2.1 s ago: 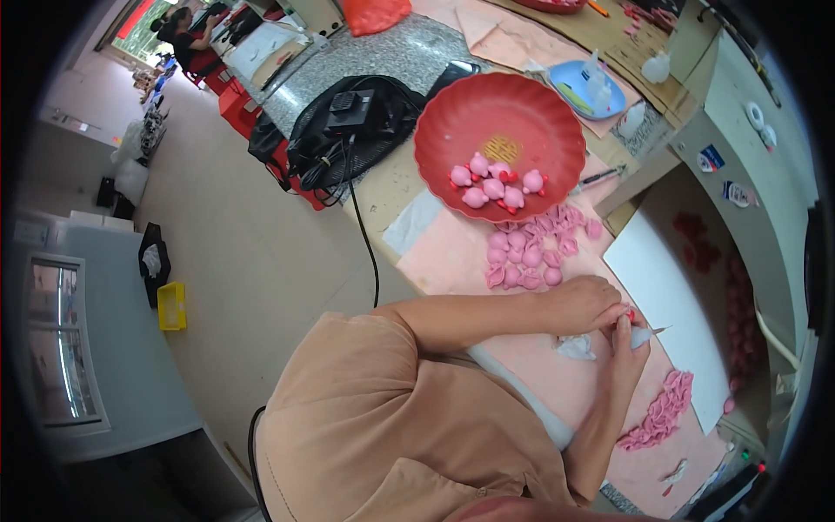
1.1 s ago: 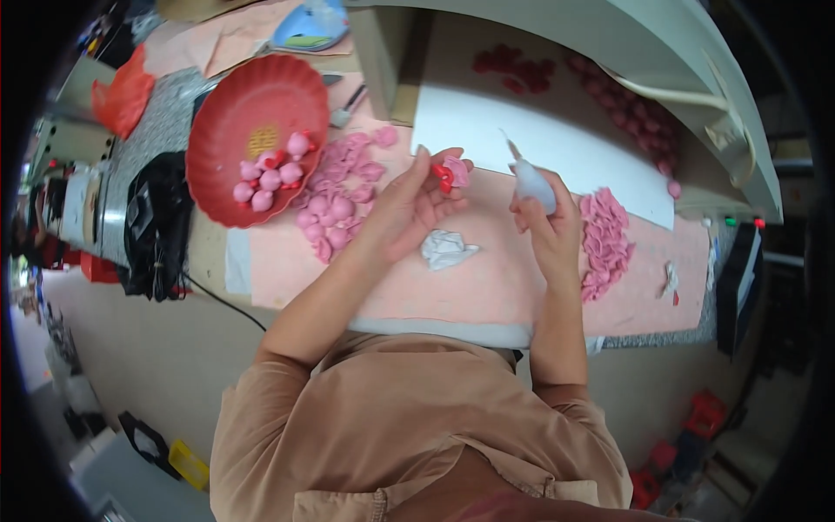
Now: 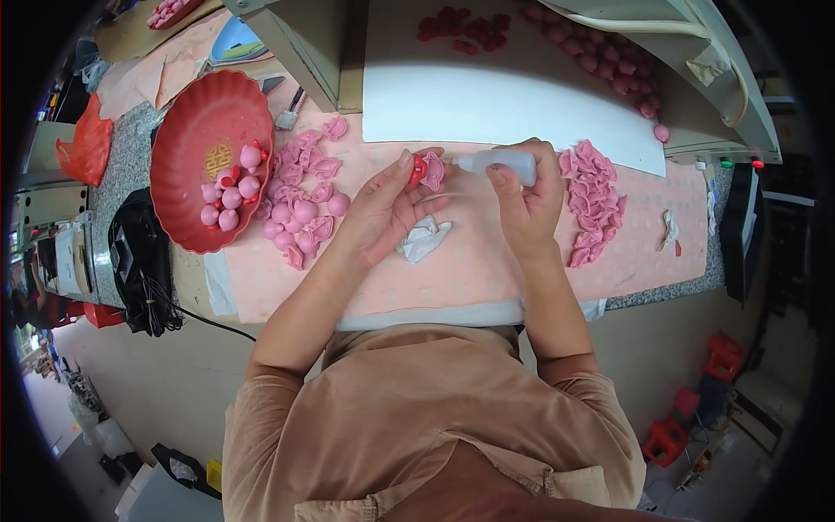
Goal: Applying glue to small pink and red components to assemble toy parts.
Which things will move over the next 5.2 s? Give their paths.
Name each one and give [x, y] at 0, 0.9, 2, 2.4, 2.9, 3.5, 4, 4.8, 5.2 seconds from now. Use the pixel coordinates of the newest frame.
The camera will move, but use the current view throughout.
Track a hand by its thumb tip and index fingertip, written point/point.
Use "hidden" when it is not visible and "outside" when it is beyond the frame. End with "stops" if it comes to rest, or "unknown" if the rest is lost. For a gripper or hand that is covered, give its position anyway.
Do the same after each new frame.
pink toy shell with red feet: [427, 170] [428, 172] [423, 164] [428, 155] [423, 151] [422, 151] [423, 151] [425, 151] [429, 156]
left hand: [404, 155]/[437, 153] [403, 154]/[441, 161] [399, 156]/[426, 150] [406, 161]/[420, 136] [405, 163]/[413, 130] [404, 162]/[413, 131] unknown

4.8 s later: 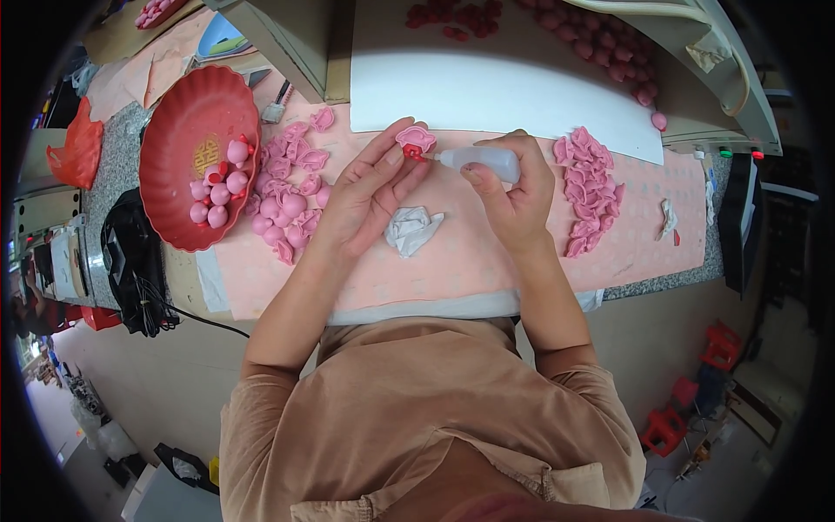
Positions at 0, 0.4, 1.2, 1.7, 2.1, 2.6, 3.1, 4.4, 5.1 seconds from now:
translucent glue bottle with needle tip: [487, 163] [491, 148] [487, 148] [567, 149] [572, 161] [548, 151] [508, 188] [485, 183] [471, 173]
pink toy shell with red feet: [415, 140] [419, 145] [420, 146] [394, 143] [390, 136] [389, 134] [395, 132] [426, 164] [405, 163]
pink toy half shell: hidden hidden hidden hidden hidden hidden hidden [438, 163] [417, 158]
left hand: [394, 149]/[409, 123] [396, 151]/[413, 128] [396, 152]/[414, 128] [368, 146]/[390, 127] [362, 140]/[387, 118] [359, 141]/[384, 120] [368, 139]/[393, 118] [408, 155]/[433, 145] [393, 175]/[397, 141]
right hand: [458, 168]/[481, 154] [478, 151]/[493, 139] [468, 151]/[485, 140] [547, 160]/[573, 153] [565, 161]/[576, 148] [545, 155]/[551, 140] [484, 192]/[490, 171] [444, 183]/[438, 146] [421, 178]/[419, 148]

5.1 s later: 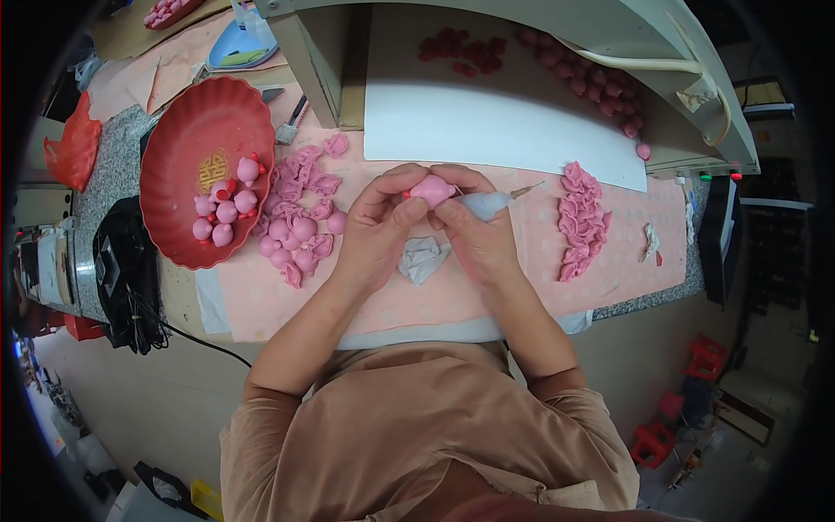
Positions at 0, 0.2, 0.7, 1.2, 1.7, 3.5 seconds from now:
translucent glue bottle with needle tip: [483, 205] [482, 210] [463, 205] [465, 188] [465, 203] [438, 201]
pink toy shell with red feet: [423, 193] [412, 195] [386, 207] [411, 164] [419, 181] [416, 167]
pink toy half shell: [434, 189] [419, 192] [395, 201] [423, 164] [430, 184] [410, 175]
left hand: [412, 204]/[415, 172] [397, 205]/[406, 175] [380, 219]/[381, 193] [410, 185]/[397, 153] [411, 200]/[408, 168] [407, 196]/[398, 173]
right hand: [437, 208]/[435, 179] [434, 208]/[437, 170] [419, 211]/[429, 188] [422, 178]/[417, 149] [423, 195]/[420, 164] [434, 178]/[412, 153]

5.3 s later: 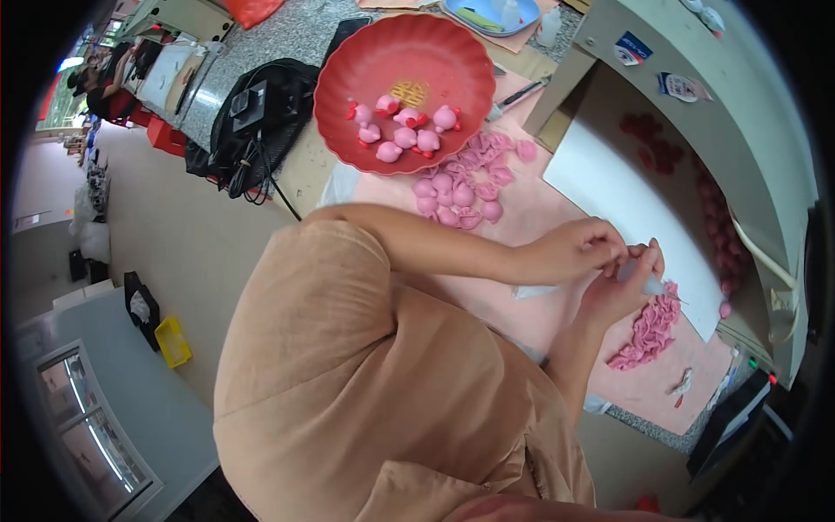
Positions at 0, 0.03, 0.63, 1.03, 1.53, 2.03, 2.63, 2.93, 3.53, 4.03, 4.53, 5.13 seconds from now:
translucent glue bottle with needle tip: [641, 278] [645, 279] [619, 277] [629, 266] [646, 163] [644, 231] [609, 240] [608, 238] [598, 236] [604, 230] [600, 240] [597, 237]
pink toy half shell: [526, 150] [526, 150] [526, 150] [573, 177] [576, 183] [578, 188] [581, 207] [576, 212] hidden hidden [572, 212] hidden
small red toy feet piece: hidden hidden hidden hidden hidden [626, 205] [593, 214] [590, 216] [583, 216] [590, 208] [585, 219] [583, 219]
left hand: [607, 247]/[617, 254] [606, 264]/[617, 264] [509, 171]/[526, 153] [574, 181]/[574, 174] [570, 190]/[581, 184] [576, 186]/[587, 175] [579, 202]/[590, 194] [579, 206]/[579, 202] [573, 212]/[565, 205] [578, 202]/[565, 203] [573, 216]/[563, 212] [570, 217]/[565, 213]
right hand: [654, 251]/[649, 241] [656, 254]/[651, 244] [605, 253]/[615, 245] [617, 241]/[614, 233] [631, 153]/[647, 141] [624, 210]/[624, 194] [591, 226]/[599, 208] [585, 224]/[586, 212] [578, 223]/[574, 211] [585, 213]/[578, 204] [580, 223]/[575, 215] [579, 224]/[570, 213]

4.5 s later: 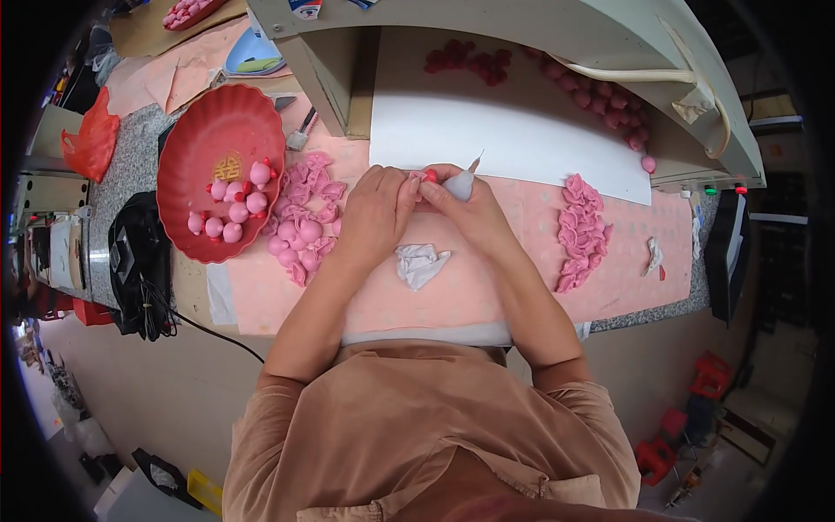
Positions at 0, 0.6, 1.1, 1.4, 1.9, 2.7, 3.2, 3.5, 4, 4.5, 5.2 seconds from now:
translucent glue bottle with needle tip: [458, 185] [457, 183] [461, 183] [465, 175] [470, 175] [513, 166] [498, 170] stops
pink toy half shell: [415, 179] hidden hidden hidden [403, 138] [426, 170] stops
small red toy feet piece: [429, 176] [430, 177] [433, 175] [434, 165] [412, 149] [412, 168] stops
left hand: [414, 181]/[405, 184] [413, 185]/[409, 184] [419, 184]/[410, 185] [423, 178]/[412, 182] [404, 147]/[413, 123] [397, 157]/[430, 156] [399, 160]/[432, 163] [401, 160]/[434, 164] [402, 160]/[435, 169] [399, 160]/[433, 170] [398, 159]/[430, 164]
right hand: [426, 184]/[420, 179] [429, 184]/[417, 180] [431, 184]/[422, 182] [442, 172]/[427, 171] [451, 161]/[435, 158] [510, 161]/[516, 158] [483, 167]/[496, 163] [480, 168]/[493, 164] [477, 170]/[492, 165] stops

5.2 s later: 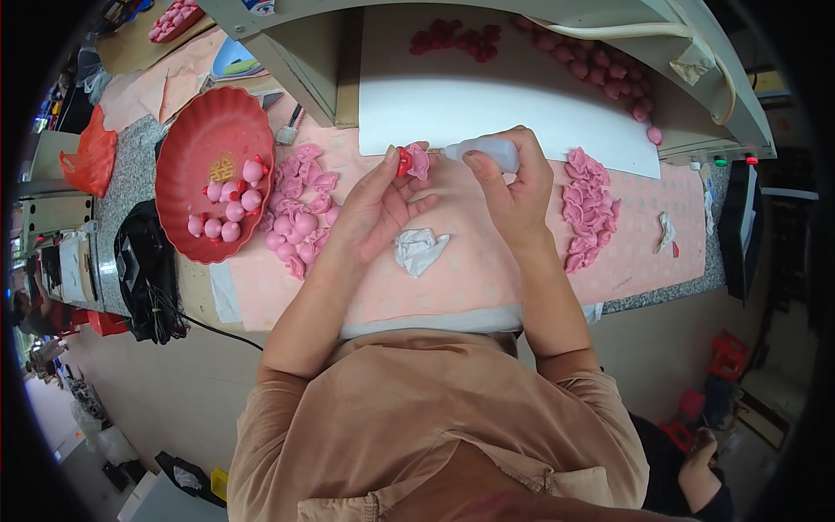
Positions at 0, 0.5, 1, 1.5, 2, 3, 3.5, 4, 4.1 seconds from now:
translucent glue bottle with needle tip: [487, 154] [490, 154] [495, 152] [497, 152] [491, 155] [493, 156] [498, 152] [553, 171] [568, 191]
pink toy half shell: [419, 161] [421, 153] [416, 146] [414, 144] [412, 143] [414, 140] [414, 141] [417, 140] [422, 143]
small red toy feet piece: [403, 162] [414, 164] [417, 160] [416, 157] [416, 156] [416, 154] [416, 155] [420, 156] [423, 160]
left hand: [388, 150]/[422, 151] [397, 158]/[416, 136] [402, 164]/[408, 131] [400, 164]/[406, 131] [399, 164]/[405, 130] [395, 156]/[407, 130] [395, 156]/[409, 130] [397, 161]/[409, 125] [403, 165]/[416, 128]
right hand: [464, 156]/[484, 148] [465, 156]/[487, 148] [469, 154]/[492, 144] [471, 153]/[492, 143] [465, 157]/[489, 147] [471, 156]/[489, 149] [477, 154]/[493, 148] [541, 177]/[554, 168] [553, 197]/[572, 185]

